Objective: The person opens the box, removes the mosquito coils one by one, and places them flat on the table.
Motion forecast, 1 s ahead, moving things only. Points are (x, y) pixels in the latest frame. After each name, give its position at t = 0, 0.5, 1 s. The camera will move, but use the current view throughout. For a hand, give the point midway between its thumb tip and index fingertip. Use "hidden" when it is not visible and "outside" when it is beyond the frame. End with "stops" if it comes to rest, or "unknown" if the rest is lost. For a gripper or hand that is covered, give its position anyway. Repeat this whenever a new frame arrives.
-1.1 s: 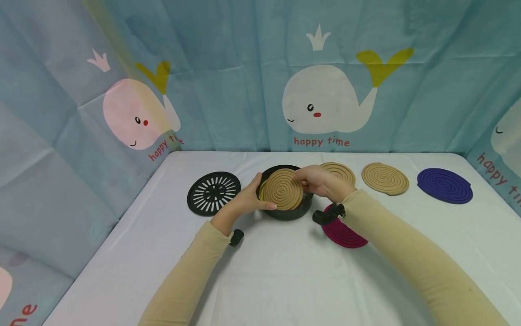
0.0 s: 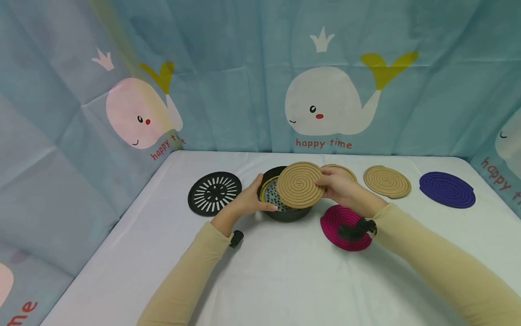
tan spiral mosquito coil: (300, 185) (323, 186) (347, 189)
right hand: (311, 175) (333, 175) (359, 179)

